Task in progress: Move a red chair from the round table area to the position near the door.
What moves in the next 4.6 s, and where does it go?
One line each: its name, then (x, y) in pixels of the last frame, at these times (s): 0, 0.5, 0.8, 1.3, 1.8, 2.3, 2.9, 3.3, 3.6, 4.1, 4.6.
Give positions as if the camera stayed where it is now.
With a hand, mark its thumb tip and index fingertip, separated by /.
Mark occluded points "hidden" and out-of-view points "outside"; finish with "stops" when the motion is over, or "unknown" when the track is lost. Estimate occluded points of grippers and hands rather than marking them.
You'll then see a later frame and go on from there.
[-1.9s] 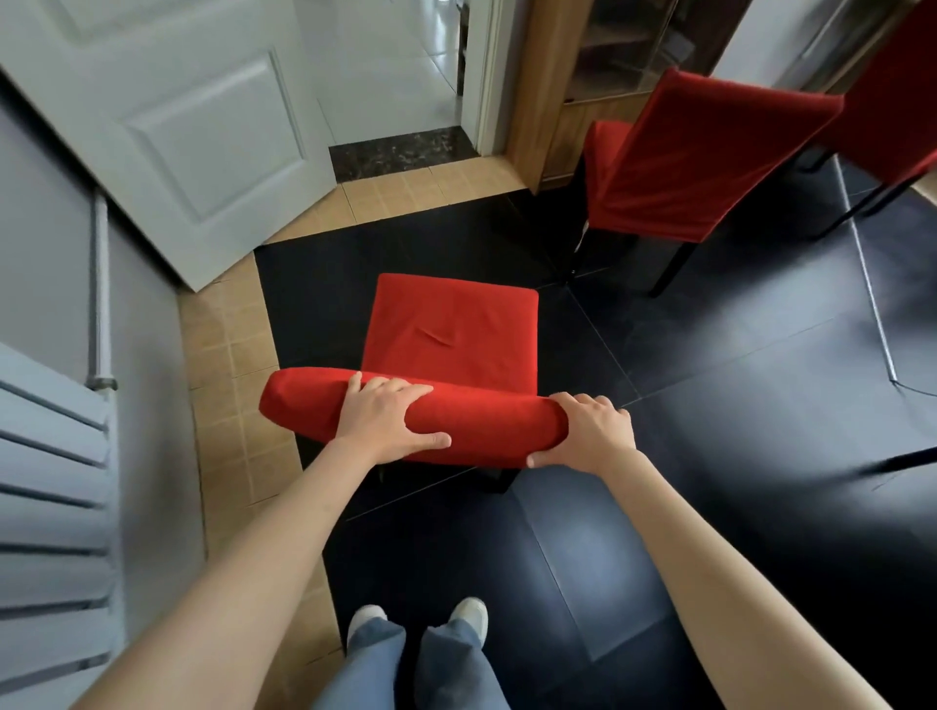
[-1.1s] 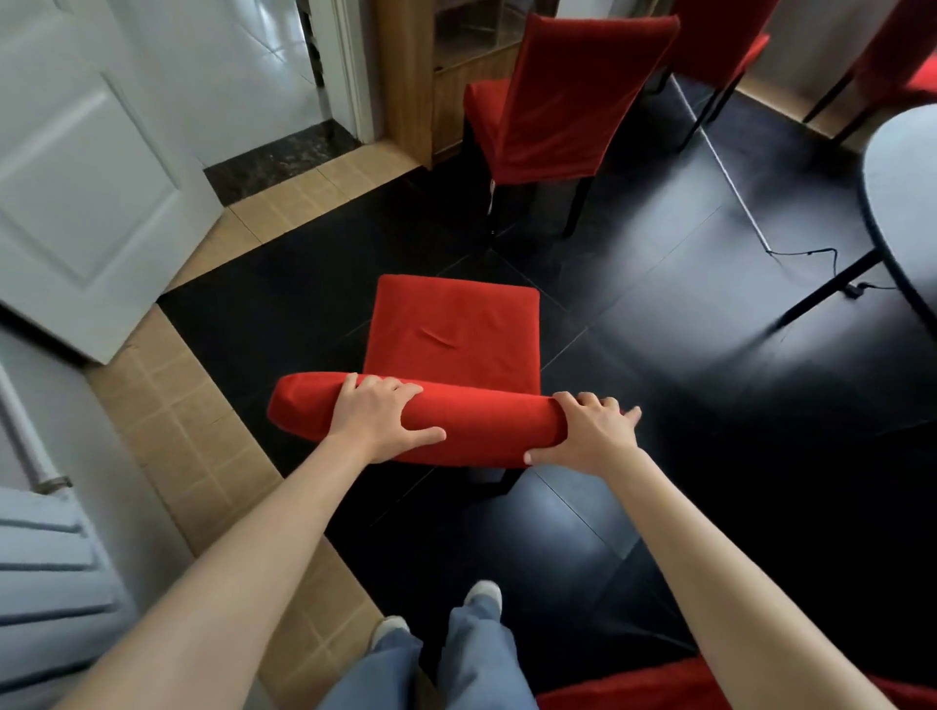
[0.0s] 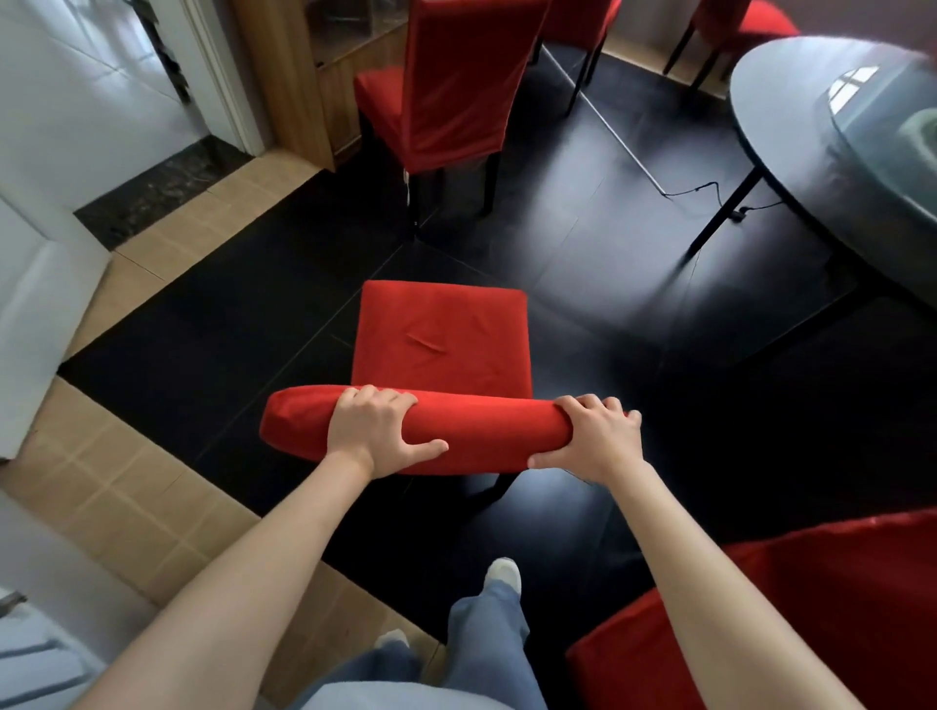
red covered dining chair: (439, 381) (439, 326) (444, 293) (438, 291) (430, 318) (422, 329) (397, 341) (406, 324) (437, 307) (497, 276) (566, 248)
left hand: (445, 440)/(407, 402) (439, 373)/(409, 342) (434, 334)/(404, 313) (429, 333)/(402, 311) (403, 359)/(394, 330) (386, 366)/(386, 334) (348, 376)/(369, 347) (364, 354)/(384, 330) (398, 328)/(414, 310) (465, 288)/(473, 277) (539, 255)/(538, 248)
right hand: (521, 461)/(553, 406) (508, 401)/(542, 357) (500, 365)/(533, 329) (494, 365)/(532, 337) (465, 408)/(520, 384) (443, 424)/(507, 407) (395, 451)/(475, 450) (411, 430)/(489, 427) (441, 404)/(515, 402) (501, 358)/(570, 360) (570, 319)/(633, 324)

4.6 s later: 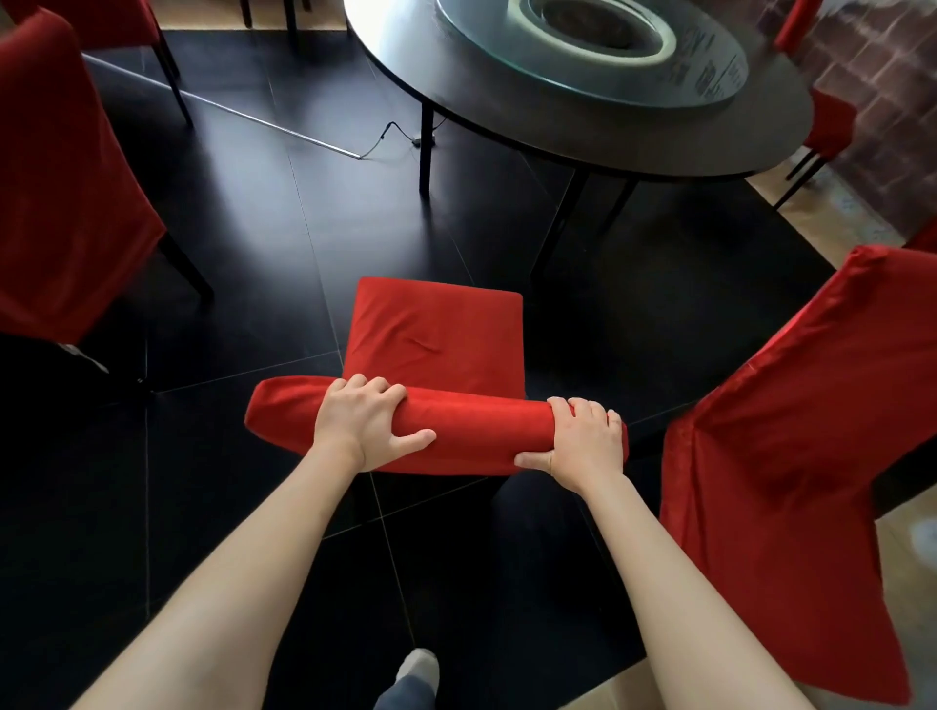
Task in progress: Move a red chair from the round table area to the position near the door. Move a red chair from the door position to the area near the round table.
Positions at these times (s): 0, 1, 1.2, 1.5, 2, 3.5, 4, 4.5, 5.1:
red covered dining chair: (435, 378) (442, 323) (438, 317) (440, 319) (443, 317) (456, 288) (456, 286) (436, 279) (436, 279)
left hand: (433, 427)/(400, 395) (405, 283)/(388, 269) (388, 273)/(371, 259) (388, 273)/(374, 259) (388, 273)/(372, 260) (408, 212)/(392, 205) (407, 204)/(392, 196) (257, 140)/(233, 120) outside
right hand: (509, 452)/(554, 396) (468, 325)/(517, 295) (450, 315)/(499, 290) (452, 315)/(497, 289) (451, 314)/(496, 289) (463, 255)/(511, 239) (456, 225)/(497, 220) (344, 138)/(375, 130) (101, 87)/(134, 79)

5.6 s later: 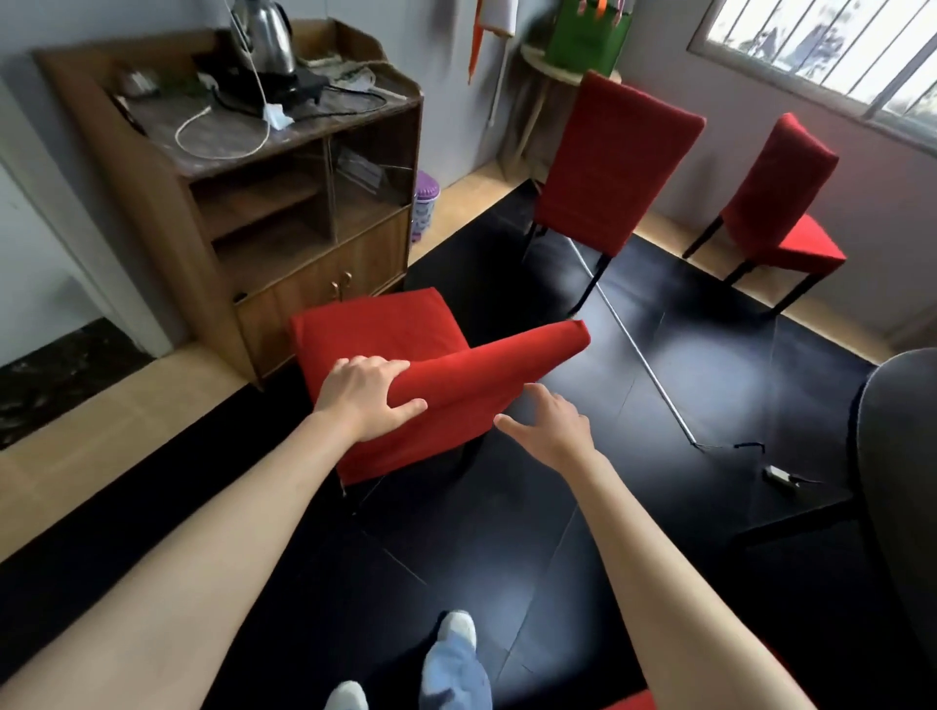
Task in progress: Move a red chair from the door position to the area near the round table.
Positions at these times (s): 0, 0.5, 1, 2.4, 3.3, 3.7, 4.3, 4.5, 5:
red covered dining chair: (417, 378) (418, 372) (415, 372) (455, 418) (459, 459) (452, 468) (448, 498) (447, 498) (450, 490)
left hand: (424, 399)/(404, 360) (442, 368)/(411, 345) (445, 362)/(408, 346) (425, 411)/(411, 381) (390, 436)/(391, 407) (371, 442)/(374, 421) (356, 441)/(367, 424) (350, 435)/(364, 423) (355, 422)/(367, 416)
right hand: (495, 412)/(525, 383) (494, 369)/(509, 330) (496, 371)/(503, 346) (468, 454)/(518, 448) (410, 511)/(475, 521) (381, 511)/(453, 535) (335, 527)/(414, 564) (333, 528)/(418, 561) (347, 512)/(420, 546)

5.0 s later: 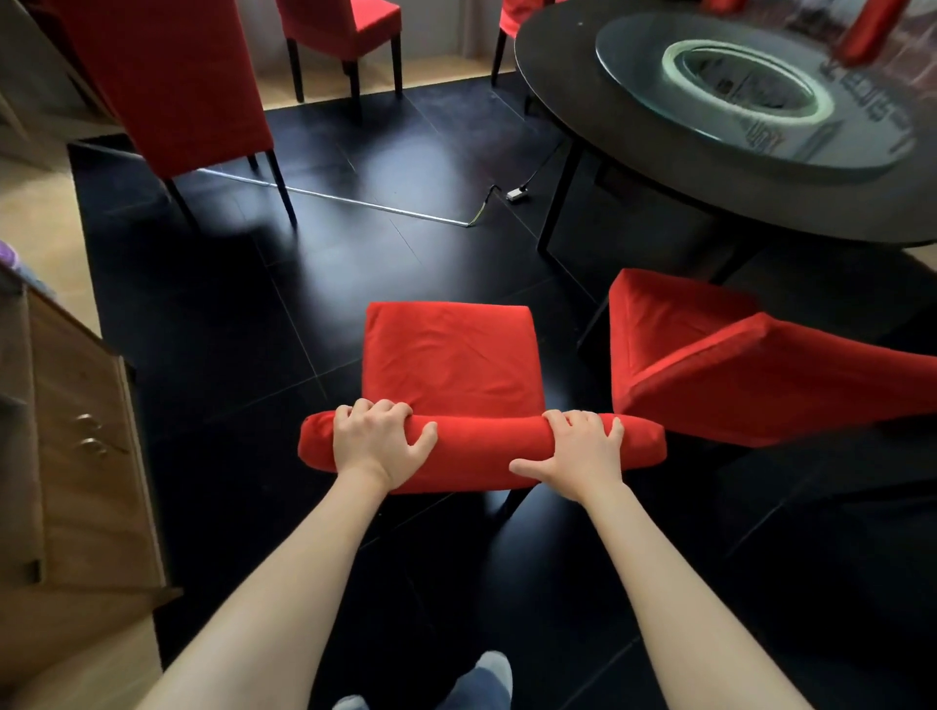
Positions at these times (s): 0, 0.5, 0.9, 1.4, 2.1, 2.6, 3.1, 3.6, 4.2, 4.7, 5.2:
red covered dining chair: (458, 403) (440, 351) (450, 286) (447, 234) (396, 194) (394, 179) (384, 174) (384, 161) (427, 133) (442, 117) (438, 115)
left hand: (432, 421)/(406, 419) (421, 360)/(399, 365) (425, 294)/(407, 304) (413, 238)/(400, 251) (376, 197)/(372, 212) (378, 183)/(374, 199) (371, 179)/(372, 193) (373, 169)/(370, 185) (410, 133)/(411, 151) (423, 116)/(421, 133) (423, 113)/(422, 132)
right hand: (507, 460)/(545, 417) (488, 402)/(530, 370) (483, 338)/(524, 317) (461, 282)/(507, 274) (411, 242)/(466, 249) (410, 229)/(461, 240) (402, 228)/(452, 238) (401, 216)/(450, 224) (430, 178)/(474, 191) (437, 157)/(482, 172) (438, 157)/(480, 172)

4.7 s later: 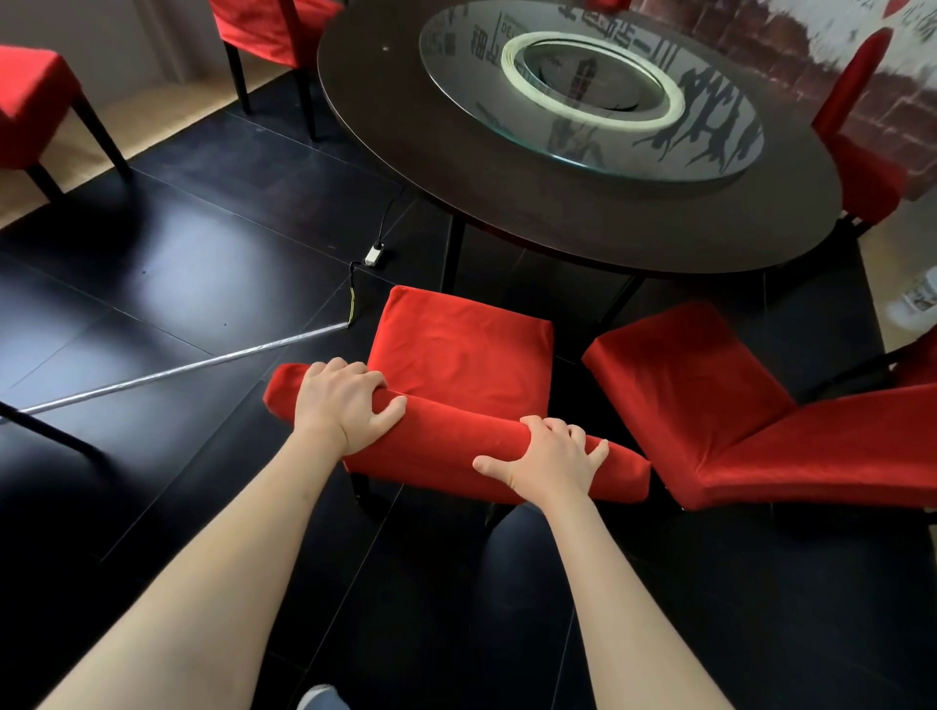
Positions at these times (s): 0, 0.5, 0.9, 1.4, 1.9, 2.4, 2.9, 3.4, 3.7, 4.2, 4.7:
red covered dining chair: (457, 398) (454, 398) (457, 397) (453, 409) (353, 386) stops
left hand: (403, 392)/(381, 389) (403, 390)/(381, 386) (400, 392)/(379, 388) (353, 433)/(323, 390) outside outside outside outside outside outside outside
right hand: (472, 452)/(522, 415) (471, 450)/(519, 415) (473, 450)/(522, 414) (459, 446)/(500, 400) (189, 416)/(230, 344) outside outside outside outside outside outside

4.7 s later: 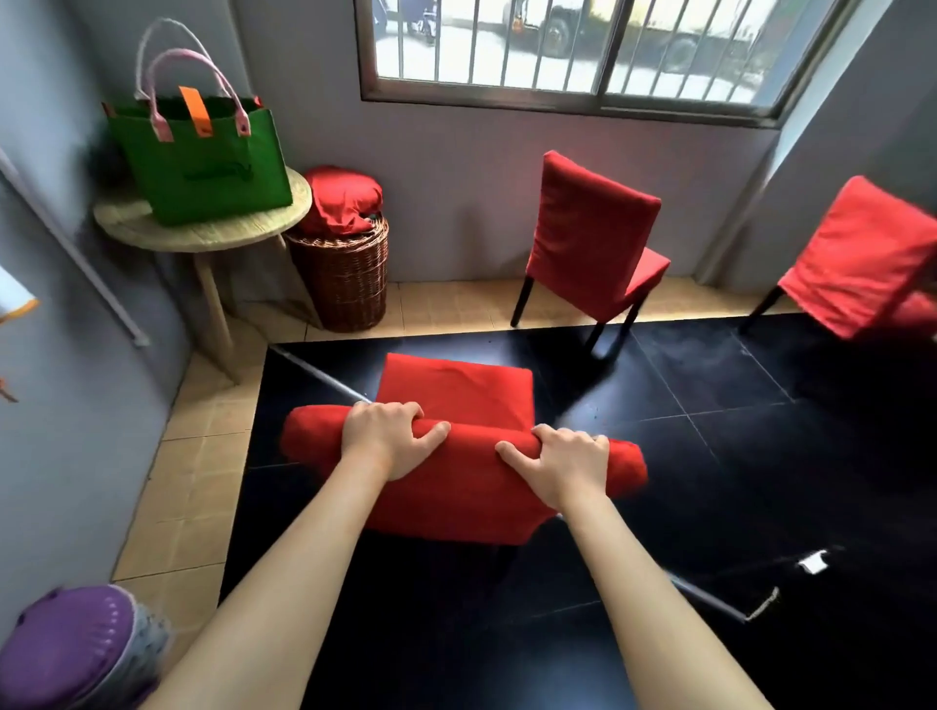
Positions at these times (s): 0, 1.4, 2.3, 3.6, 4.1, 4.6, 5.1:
red covered dining chair: (460, 454) (471, 521) (454, 518) (469, 499) (465, 488) (464, 486) (447, 495)
left hand: (443, 421)/(417, 415) (440, 478)/(419, 462) (410, 481)/(397, 464) (442, 428)/(438, 406) (435, 414)/(429, 402) (428, 424)/(434, 404) (401, 428)/(428, 406)
right hand: (497, 444)/(535, 446) (483, 544)/(540, 575) (450, 551)/(510, 585) (477, 495)/(522, 539) (463, 483)/(511, 523) (460, 483)/(497, 537) (434, 497)/(456, 564)

